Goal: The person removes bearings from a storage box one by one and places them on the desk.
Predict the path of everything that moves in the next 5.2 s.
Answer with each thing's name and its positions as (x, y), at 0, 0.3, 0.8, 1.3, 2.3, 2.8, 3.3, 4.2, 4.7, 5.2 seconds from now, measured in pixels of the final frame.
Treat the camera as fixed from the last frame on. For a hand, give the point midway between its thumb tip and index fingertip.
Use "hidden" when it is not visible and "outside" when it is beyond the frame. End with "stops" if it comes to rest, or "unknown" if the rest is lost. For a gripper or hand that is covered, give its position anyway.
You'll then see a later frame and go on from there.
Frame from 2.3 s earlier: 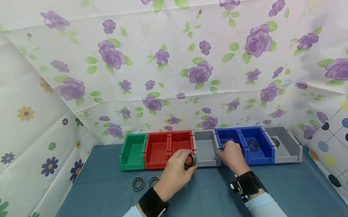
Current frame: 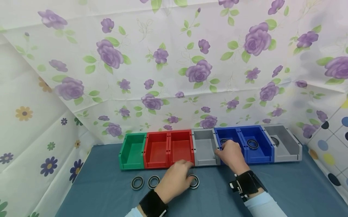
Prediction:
left hand: (191, 170) (178, 149) (166, 143) (169, 147) stops

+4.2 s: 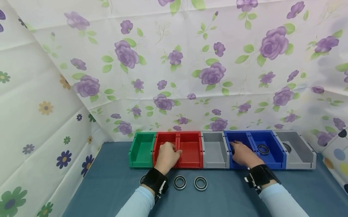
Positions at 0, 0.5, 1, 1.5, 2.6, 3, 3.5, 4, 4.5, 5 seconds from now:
black and silver ring bearing: (233, 148) (234, 148) (236, 148) (237, 149) (226, 160) (221, 172) (220, 181) stops
right hand: (229, 147) (228, 149) (229, 150) (231, 147) (219, 159) (213, 171) (212, 180) (211, 182) (211, 182) (212, 176)

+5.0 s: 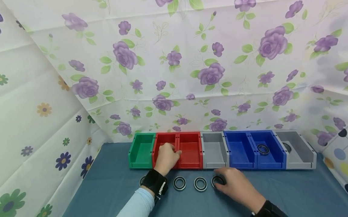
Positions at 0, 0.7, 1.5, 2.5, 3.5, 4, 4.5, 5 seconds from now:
black and silver ring bearing: (263, 149) (263, 149) (263, 149) (259, 148) (261, 151) (261, 152) (261, 148) (263, 141)
right hand: (212, 176) (245, 136) (254, 138) (254, 145) (255, 149) (255, 150) (254, 146) (257, 139)

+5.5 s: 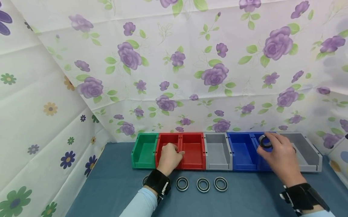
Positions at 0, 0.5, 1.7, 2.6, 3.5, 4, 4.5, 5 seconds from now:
black and silver ring bearing: (265, 142) (259, 145) (241, 174) (240, 184) stops
right hand: (258, 140) (251, 144) (233, 172) (232, 182) (231, 180) (236, 167) (256, 148) (280, 137)

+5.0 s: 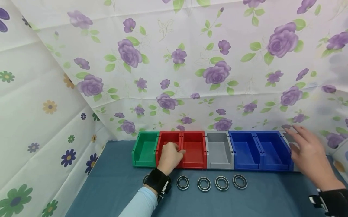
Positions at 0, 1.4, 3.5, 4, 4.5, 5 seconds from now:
black and silver ring bearing: hidden (297, 153) (298, 153) (303, 148) (308, 141) (291, 141)
right hand: (283, 136) (290, 151) (290, 154) (295, 148) (301, 138) (282, 139)

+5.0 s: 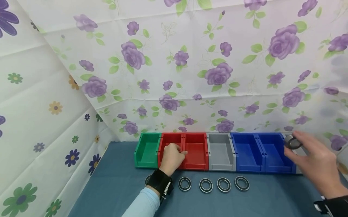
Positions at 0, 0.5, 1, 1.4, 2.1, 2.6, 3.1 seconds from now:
black and silver ring bearing: (294, 142) (278, 149) (264, 161) (261, 170) (262, 181) (261, 184) hidden
right hand: (284, 140) (269, 148) (257, 160) (252, 168) (252, 178) (253, 182) unknown

